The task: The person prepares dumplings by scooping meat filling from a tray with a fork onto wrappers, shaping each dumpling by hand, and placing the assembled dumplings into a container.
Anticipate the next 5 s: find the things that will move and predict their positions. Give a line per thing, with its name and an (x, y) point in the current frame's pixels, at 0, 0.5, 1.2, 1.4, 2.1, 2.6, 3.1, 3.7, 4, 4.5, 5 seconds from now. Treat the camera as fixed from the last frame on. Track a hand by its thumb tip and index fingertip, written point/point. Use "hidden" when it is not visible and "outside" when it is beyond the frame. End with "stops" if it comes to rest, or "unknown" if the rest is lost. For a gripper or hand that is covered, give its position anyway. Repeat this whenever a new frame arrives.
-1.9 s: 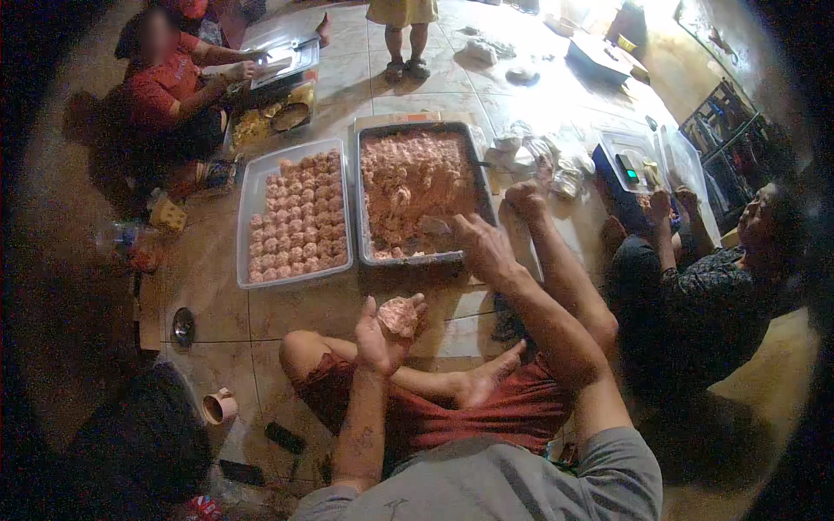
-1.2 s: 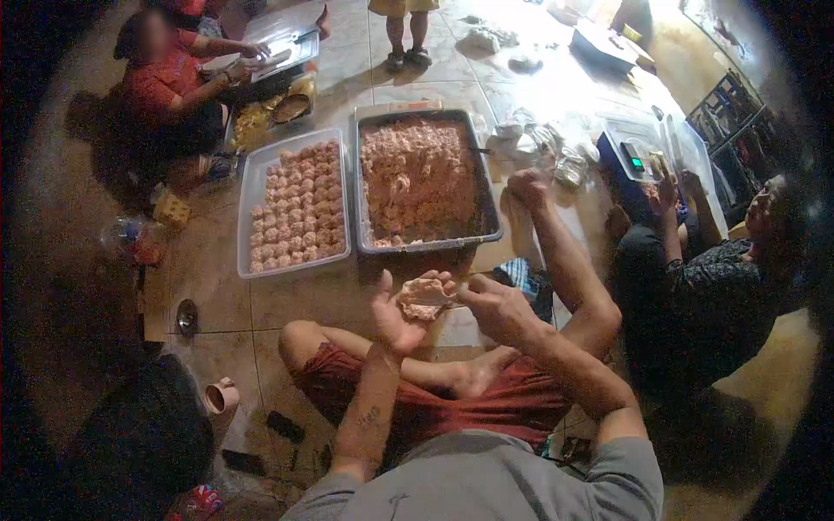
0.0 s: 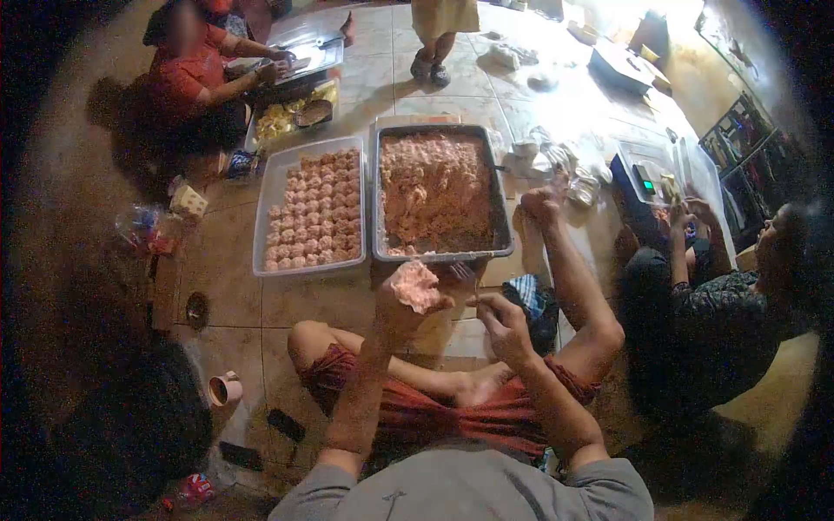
metal fork: (469, 284) (473, 295) (447, 321) (455, 308) (485, 282) (468, 284) (479, 278) (460, 300) (468, 292) (466, 289) (465, 299)
meat dumpling in round wrapper: (416, 287) (413, 297) (421, 298) (416, 287) (406, 273) (436, 268) (408, 294) (444, 286) (434, 287) stops
left hand: (453, 297)/(431, 292) (449, 303)/(424, 288) (440, 293)/(427, 278) (439, 297)/(426, 287) (444, 290)/(421, 264) (465, 270)/(440, 269) (438, 302)/(430, 286) (465, 299)/(454, 281) (459, 298)/(445, 283) (453, 288)/(440, 274) (457, 298)/(444, 281)
right hand: (478, 307)/(471, 302) (480, 320)/(474, 310) (450, 342)/(442, 336) (469, 319)/(462, 310) (505, 301)/(504, 295) (492, 292)/(490, 285) (482, 294)/(484, 295) (489, 307)/(491, 304) (495, 305)/(494, 299) (493, 306)/(491, 294) (494, 320)/(491, 302)

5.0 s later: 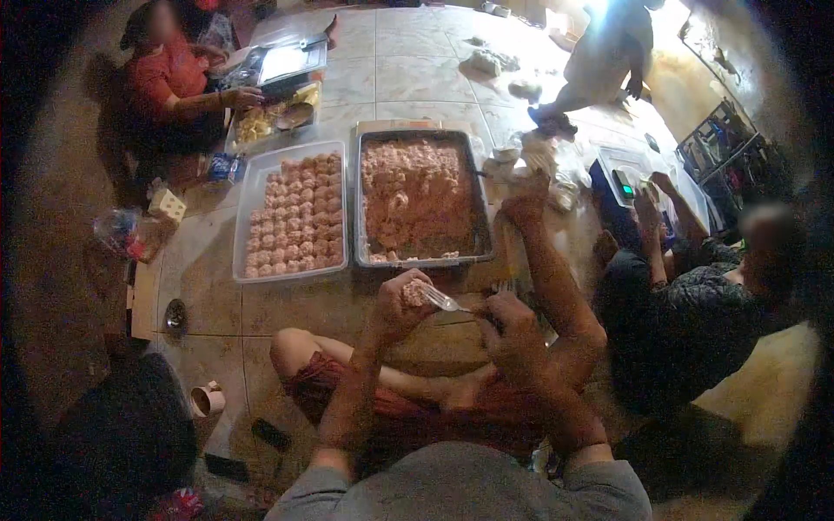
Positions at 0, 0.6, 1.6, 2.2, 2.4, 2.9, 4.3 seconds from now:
metal fork: (452, 305) (469, 281) (404, 287) (461, 268) (468, 268) (472, 270) hidden
meat dumpling in round wrapper: (413, 294) (406, 306) (379, 272) (264, 172) (266, 175) (276, 166) (276, 166)
left hand: (444, 304)/(430, 288) (435, 320)/(423, 301) (400, 287)/(390, 275) (269, 160)/(260, 167) (272, 164)/(255, 169) (267, 155)/(268, 161) (404, 324)/(399, 314)
right hand: (481, 325)/(478, 308) (476, 301)/(477, 301) (434, 296)/(432, 289) (473, 274)/(472, 272) (482, 275)/(481, 273) (482, 279)/(482, 274) (409, 228)/(408, 218)

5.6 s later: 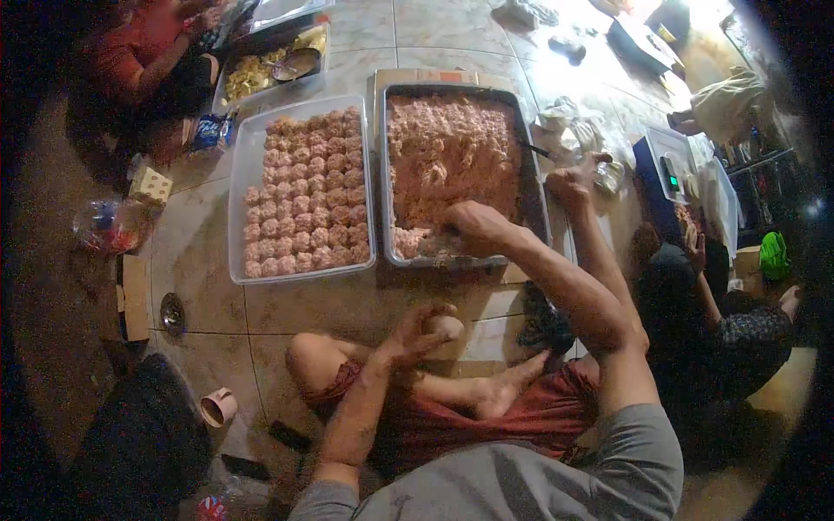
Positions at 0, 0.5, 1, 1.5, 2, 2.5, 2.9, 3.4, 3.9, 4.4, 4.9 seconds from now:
metal fork: (437, 237) (440, 235) (455, 248) (462, 330) (469, 331) (464, 282) (457, 338) (447, 271) (446, 360) (458, 342) (484, 320)
meat dumpling in round wrapper: (444, 328) (441, 350) (431, 320) (432, 311) (430, 327) (409, 326) (421, 332) (406, 327) (409, 330) (426, 351) (438, 350)
left hand: (454, 331)/(449, 320) (454, 341)/(448, 334) (390, 304)/(425, 293) (366, 292)/(437, 270) (381, 297)/(443, 305) (354, 312)/(406, 297) (362, 309)/(428, 296) (360, 311)/(408, 295) (356, 314)/(411, 298) (376, 311)/(445, 324) (422, 331)/(442, 311)
right hand: (458, 244)/(451, 233) (446, 234)/(449, 224) (479, 257)/(478, 249) (490, 344)/(483, 335) (510, 341)/(493, 325) (463, 306)/(458, 306) (488, 355)/(485, 345) (453, 291)/(450, 289) (484, 373)/(465, 361) (497, 348)/(470, 342) (459, 362)/(451, 351)

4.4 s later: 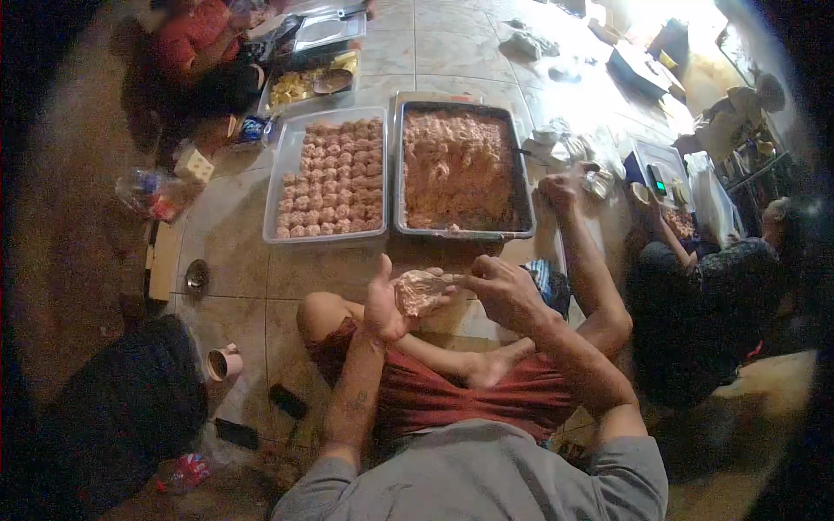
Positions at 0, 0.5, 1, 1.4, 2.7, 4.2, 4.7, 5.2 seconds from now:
metal fork: (446, 280) (467, 262) (473, 285) (477, 298) (487, 289) (477, 276) (471, 279) (462, 296)
meat dumpling in round wrapper: (420, 292) (431, 296) (439, 288) (425, 280) (422, 281) (406, 277) (414, 271) (426, 278)
left hand: (382, 254)/(437, 269) (419, 282)/(438, 275) (453, 284)/(456, 270) (452, 284)/(433, 262) (430, 289)/(437, 268) (438, 291)/(421, 262) (441, 277)/(420, 246) (448, 281)/(432, 268)
right hand: (479, 290)/(455, 278) (445, 294)/(440, 291) (479, 315)/(472, 304) (482, 323)/(469, 321) (494, 315)/(488, 301) (493, 303)/(489, 291) (488, 306)/(486, 294) (490, 309)/(488, 301)

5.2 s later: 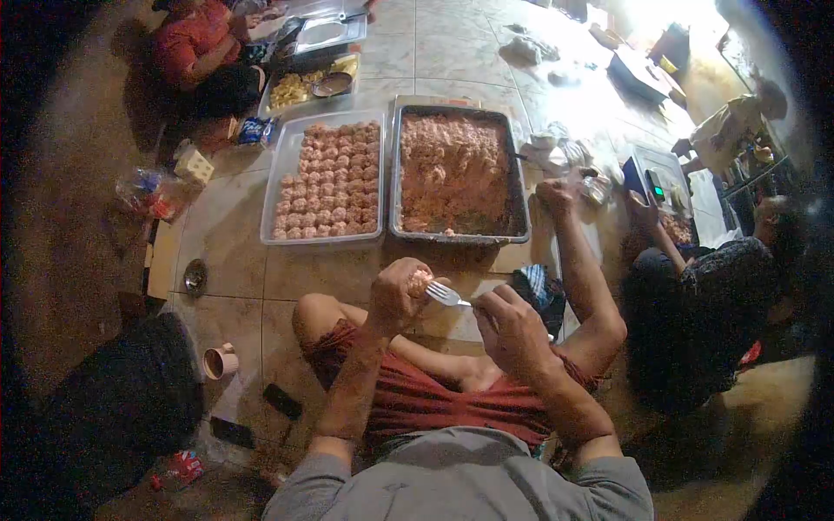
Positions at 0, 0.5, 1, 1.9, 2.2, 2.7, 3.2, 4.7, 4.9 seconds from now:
metal fork: (453, 300) (443, 240) (457, 287) (445, 262) (435, 299) (433, 293) (448, 268) (482, 255) (461, 241)
meat dumpling in round wrapper: (418, 281) (387, 289) (417, 286) (376, 300) (406, 291) (405, 286) (383, 277) hidden (289, 168)
left hand: (441, 285)/(425, 271) (424, 308)/(411, 286) (442, 296)/(424, 282) (404, 315)/(394, 294) (430, 305)/(418, 292) (434, 291)/(419, 280) (406, 289)/(394, 266) (314, 144)/(305, 128) (386, 245)/(368, 171)
right hand: (481, 313)/(479, 305) (443, 255)/(442, 256) (489, 299)/(489, 291) (448, 277)/(452, 278) (469, 312)/(470, 304) (469, 302)/(469, 295) (482, 288)/(484, 280) (498, 271)/(499, 267) (480, 265)/(480, 258)

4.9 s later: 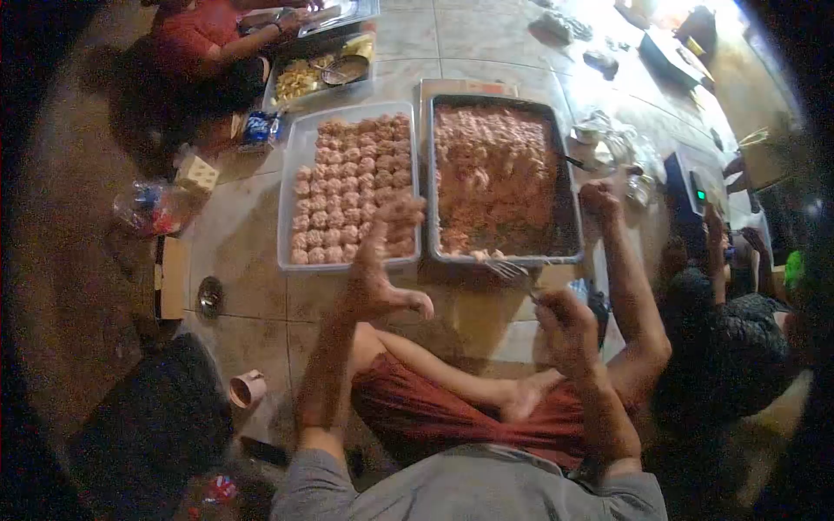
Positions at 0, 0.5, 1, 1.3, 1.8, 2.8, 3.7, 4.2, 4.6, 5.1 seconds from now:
metal fork: (520, 280) (468, 355) (462, 288) (513, 214) (479, 232) (476, 226) (511, 335) (518, 220) (497, 252) (496, 255)
round wrapper with meat filling: hidden hidden hidden hidden hidden (478, 331) (452, 306) (477, 328) (487, 330) (486, 327)
left hand: (436, 297)/(409, 200) (479, 400)/(472, 248) (405, 374)/(469, 286) (472, 334)/(458, 307) (469, 324)/(470, 313) (485, 314)/(488, 309) (405, 289)/(458, 273) (456, 295)/(495, 307) (488, 310)/(507, 322) (483, 305)/(503, 327)
right hand: (540, 310)/(541, 302) (501, 367)/(501, 362) (498, 308)/(496, 293) (537, 218)/(535, 207) (501, 237)/(503, 235) (486, 223)/(484, 215) (547, 343)/(531, 331) (543, 233)/(541, 225) (528, 241)/(528, 238) (522, 246)/(520, 244)

